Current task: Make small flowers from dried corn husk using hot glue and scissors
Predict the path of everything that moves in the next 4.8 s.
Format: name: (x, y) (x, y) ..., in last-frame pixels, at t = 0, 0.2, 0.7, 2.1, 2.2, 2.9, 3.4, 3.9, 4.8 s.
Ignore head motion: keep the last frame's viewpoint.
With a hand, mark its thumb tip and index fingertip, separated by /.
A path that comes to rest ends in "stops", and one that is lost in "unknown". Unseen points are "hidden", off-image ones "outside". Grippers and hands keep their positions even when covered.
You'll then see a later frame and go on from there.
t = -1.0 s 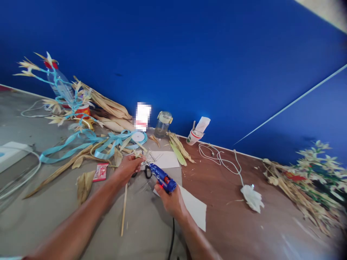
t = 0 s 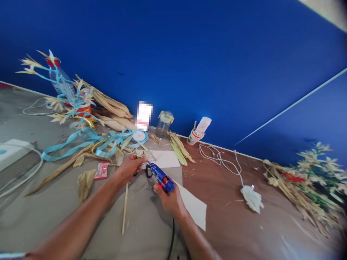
blue hot glue gun: (162, 178) (162, 179) (161, 179) (163, 179) (162, 179) (162, 179) (160, 178) (157, 184) (157, 184)
small corn husk flower: (140, 153) (140, 153) (140, 153) (140, 153) (140, 153) (139, 153) (138, 152) (143, 157) (148, 156)
left hand: (150, 157)/(143, 164) (149, 158)/(143, 163) (149, 158)/(142, 163) (148, 157)/(142, 163) (149, 157)/(143, 162) (148, 156)/(140, 161) (146, 157)/(142, 160) (152, 163)/(149, 165) (153, 166)/(154, 158)
right hand: (155, 185)/(159, 187) (155, 185)/(159, 188) (155, 185)/(159, 188) (155, 186)/(158, 188) (155, 186)/(158, 188) (156, 184)/(159, 186) (159, 186)/(162, 178) (161, 164)/(157, 162) (168, 157)/(167, 162)

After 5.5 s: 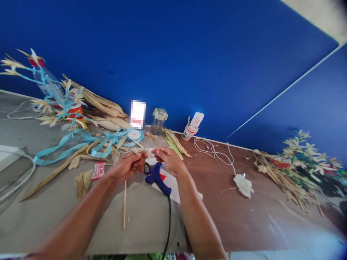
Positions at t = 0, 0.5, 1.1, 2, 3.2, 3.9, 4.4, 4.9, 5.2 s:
small corn husk flower: (147, 152) (147, 156) (145, 152) (147, 154) (146, 160) (144, 155) stops
left hand: (142, 154)/(147, 158) (141, 154)/(145, 158) (148, 156)/(149, 154) (151, 156)/(148, 153) (149, 168)/(147, 168) (150, 164)/(149, 162) (152, 160)/(150, 158) (151, 156)/(148, 158) (149, 156)/(146, 159)
right hand: (156, 151)/(152, 153) (150, 154)/(149, 158) (154, 150)/(155, 151) (153, 150)/(153, 150) (150, 164)/(151, 166) (153, 159)/(154, 161) (152, 151)/(154, 151) (151, 152)/(153, 153) (159, 145)/(154, 151)

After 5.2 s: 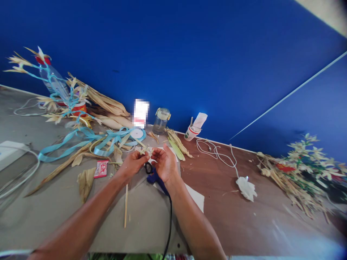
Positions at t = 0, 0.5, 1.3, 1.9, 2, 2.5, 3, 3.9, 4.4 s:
small corn husk flower: (146, 152) (147, 152) (150, 155) (151, 158) (151, 158) (151, 158) (150, 159) (151, 157) (146, 152)
left hand: (151, 156)/(148, 158) (151, 156)/(152, 154) (151, 160)/(148, 156) (150, 162)/(150, 156) (150, 162)/(150, 157) (150, 162)/(149, 159) (149, 162)/(149, 160) (149, 161)/(149, 159) (146, 155)/(143, 152)
right hand: (162, 145)/(156, 150) (160, 149)/(161, 151) (162, 148)/(163, 150) (158, 152)/(159, 154) (157, 152)/(158, 155) (155, 154)/(157, 156) (154, 154)/(157, 156) (162, 147)/(158, 153) (148, 157)/(148, 152)

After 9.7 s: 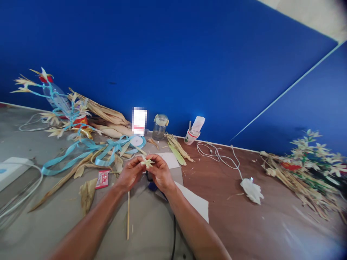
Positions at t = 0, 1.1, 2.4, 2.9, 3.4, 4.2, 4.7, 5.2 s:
left hand: (146, 164)/(146, 164) (146, 162)/(144, 161) (149, 164)/(146, 162) (152, 166)/(151, 161) stops
right hand: (147, 167)/(149, 159) (146, 164)/(150, 161) (157, 155)/(154, 161) (156, 158)/(156, 163) (156, 159)/(157, 161) (153, 161)/(156, 163) (161, 154)/(159, 156) (155, 159)/(155, 162)

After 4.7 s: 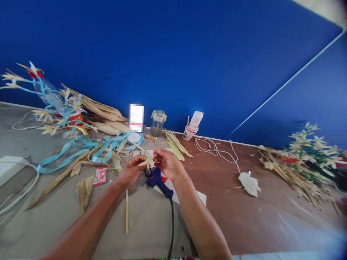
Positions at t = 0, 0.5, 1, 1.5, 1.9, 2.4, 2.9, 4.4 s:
blue hot glue gun: (157, 181) (157, 181) (157, 181) (157, 181) (156, 178) (167, 172) (155, 168) (155, 168)
small corn husk flower: (147, 161) (147, 159) (145, 159) (142, 153) (139, 152) stops
left hand: (148, 165)/(147, 160) (147, 164)/(146, 159) (144, 162)/(146, 159) (142, 158)/(140, 160) (139, 156)/(138, 156) (138, 155)/(138, 155) (140, 154)/(139, 157) (141, 155)/(139, 156)
right hand: (157, 150)/(156, 152) (151, 155)/(151, 158) (149, 157)/(152, 159) (161, 166)/(161, 167) (157, 192)/(162, 182) (170, 179)/(162, 177) (151, 176)/(151, 173) (151, 176)/(151, 174)

